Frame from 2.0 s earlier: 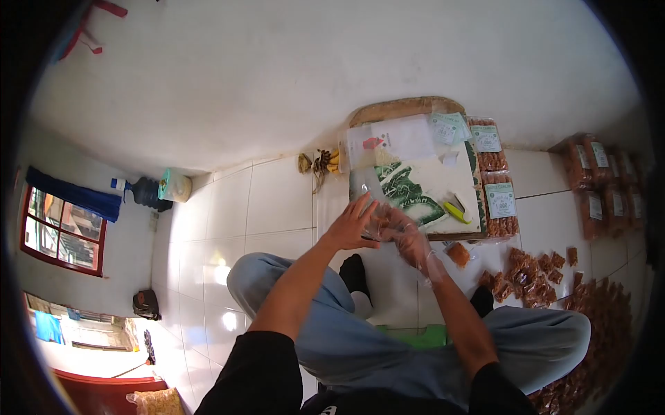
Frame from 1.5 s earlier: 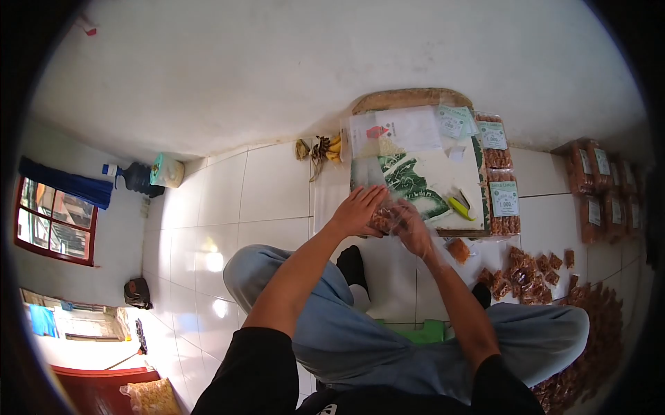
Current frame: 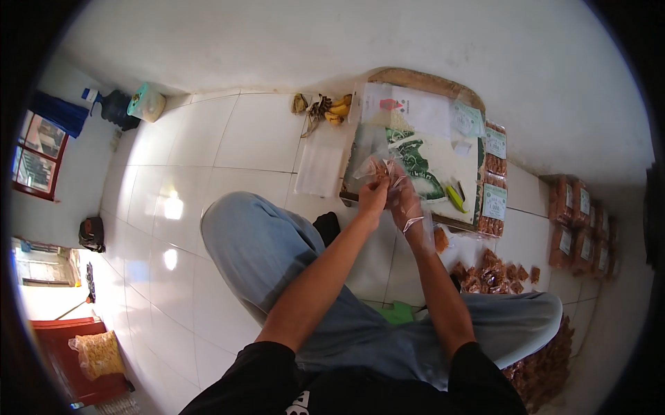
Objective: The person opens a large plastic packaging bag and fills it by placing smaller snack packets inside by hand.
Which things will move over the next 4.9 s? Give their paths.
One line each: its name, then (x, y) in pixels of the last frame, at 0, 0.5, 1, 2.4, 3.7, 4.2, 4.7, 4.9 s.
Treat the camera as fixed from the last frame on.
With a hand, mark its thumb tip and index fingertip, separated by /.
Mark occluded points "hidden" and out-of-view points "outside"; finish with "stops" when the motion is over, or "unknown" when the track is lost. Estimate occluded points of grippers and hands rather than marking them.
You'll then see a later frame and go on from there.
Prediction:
large clear plastic bag: (395, 193) (398, 192) (405, 194) (425, 209) (419, 201) stops
bunch of small brown snack packets: (382, 172) (382, 175) (386, 177) (406, 187) (395, 178) stops
left hand: (387, 176)/(387, 184) (410, 202)/(379, 186) (436, 234)/(437, 230) (398, 177)/(375, 170) (403, 178)/(378, 168) (393, 163)/(384, 159) (392, 169)/(387, 157) (391, 168)/(386, 152)
right hand: (392, 185)/(388, 171) (395, 186)/(394, 171) (401, 190)/(406, 173) (425, 231)/(428, 209) (405, 194)/(402, 181) (411, 191)/(409, 181) (409, 192)/(410, 177) (411, 191)/(421, 176)

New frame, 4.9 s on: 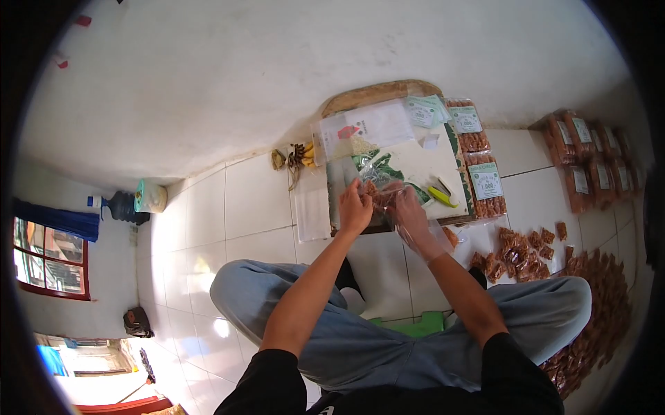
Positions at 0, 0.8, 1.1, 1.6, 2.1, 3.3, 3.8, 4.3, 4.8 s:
left hand: (366, 194)/(357, 181) (369, 187)/(365, 180) (367, 180)/(373, 181) (374, 178)/(368, 180) (373, 174)/(368, 180) (373, 166)/(360, 181) (368, 197)/(348, 201) (374, 197)/(365, 202) (368, 189)/(364, 194)
right hand: (392, 208)/(395, 191) (391, 203)/(389, 190) (388, 201)/(382, 193) (387, 203)/(384, 192) (380, 204)/(374, 189) (383, 189)/(373, 187) (375, 209)/(376, 189) (374, 212)/(373, 187) (371, 210)/(370, 192)

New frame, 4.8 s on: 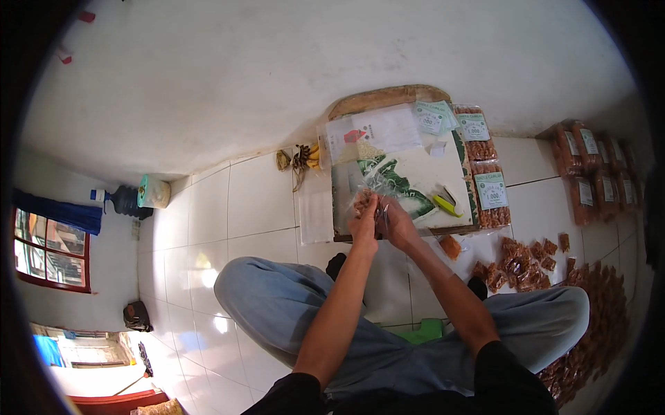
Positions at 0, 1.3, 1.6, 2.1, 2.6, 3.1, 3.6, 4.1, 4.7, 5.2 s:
large clear plastic bag: (399, 222) (397, 221) (402, 223) (402, 224) (412, 235) (425, 229) (429, 227) stops
handful of small brown snack packets: hidden hidden hidden hidden hidden (490, 278) (499, 268) (483, 271) (483, 273) (491, 274)
left hand: (373, 196)/(369, 199) (363, 205)/(341, 205) (378, 227)/(366, 190) (361, 217)/(374, 190) (365, 223)/(381, 203) (359, 219)/(376, 195) stops
right hand: (375, 217)/(375, 199) (373, 217)/(377, 202) (381, 213)/(382, 195) (383, 209)/(380, 201) (399, 236)/(392, 212) (504, 246)/(507, 243) (494, 269)/(501, 259) (479, 278)/(489, 256) (484, 278)/(484, 259) (488, 274)/(495, 263)

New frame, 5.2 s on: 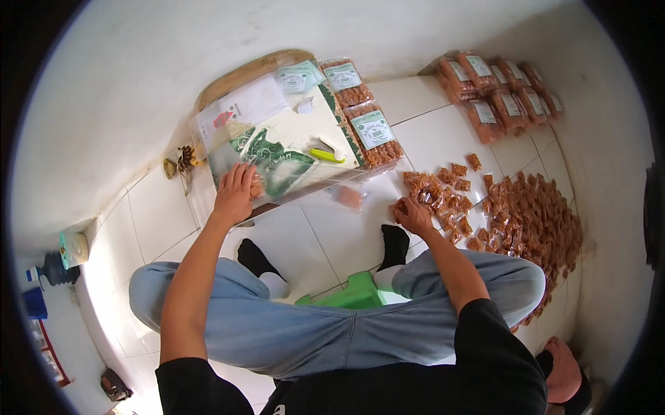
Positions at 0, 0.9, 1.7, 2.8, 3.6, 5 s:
large clear plastic bag: (317, 181) (321, 186) (318, 179) (294, 178) (298, 182) (300, 190)
handful of small brown snack packets: (400, 210) (398, 211) (401, 204) (324, 191) (322, 195) (276, 179)
right hand: (398, 212)/(401, 199) (393, 221)/(396, 199) (397, 207)/(400, 193) (337, 185)/(330, 180) (333, 188)/(323, 180) (291, 190)/(282, 168)

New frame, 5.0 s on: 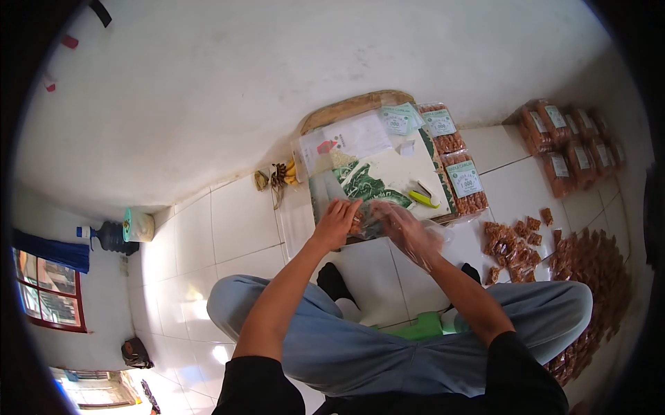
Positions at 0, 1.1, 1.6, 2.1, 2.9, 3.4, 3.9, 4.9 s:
large clear plastic bag: (397, 228) (391, 224) (390, 224) (393, 226) (394, 221) (388, 223) (384, 220) (388, 216)
handful of small brown snack packets: (378, 215) (369, 210) (371, 211) (369, 209) (362, 203) (355, 201) stops
left hand: (344, 227)/(358, 199) (351, 199)/(347, 193) (341, 198)/(335, 199) (343, 203)/(330, 204) (361, 200)/(335, 190) (362, 198)/(337, 185) (364, 199)/(341, 185) (356, 195)/(338, 177)
right hand: (388, 227)/(384, 205) (382, 217)/(380, 206) (382, 219)/(382, 206) (383, 216)/(385, 210) (372, 215)/(367, 204) (378, 222)/(365, 206) (367, 212)/(366, 196) (375, 217)/(373, 209)

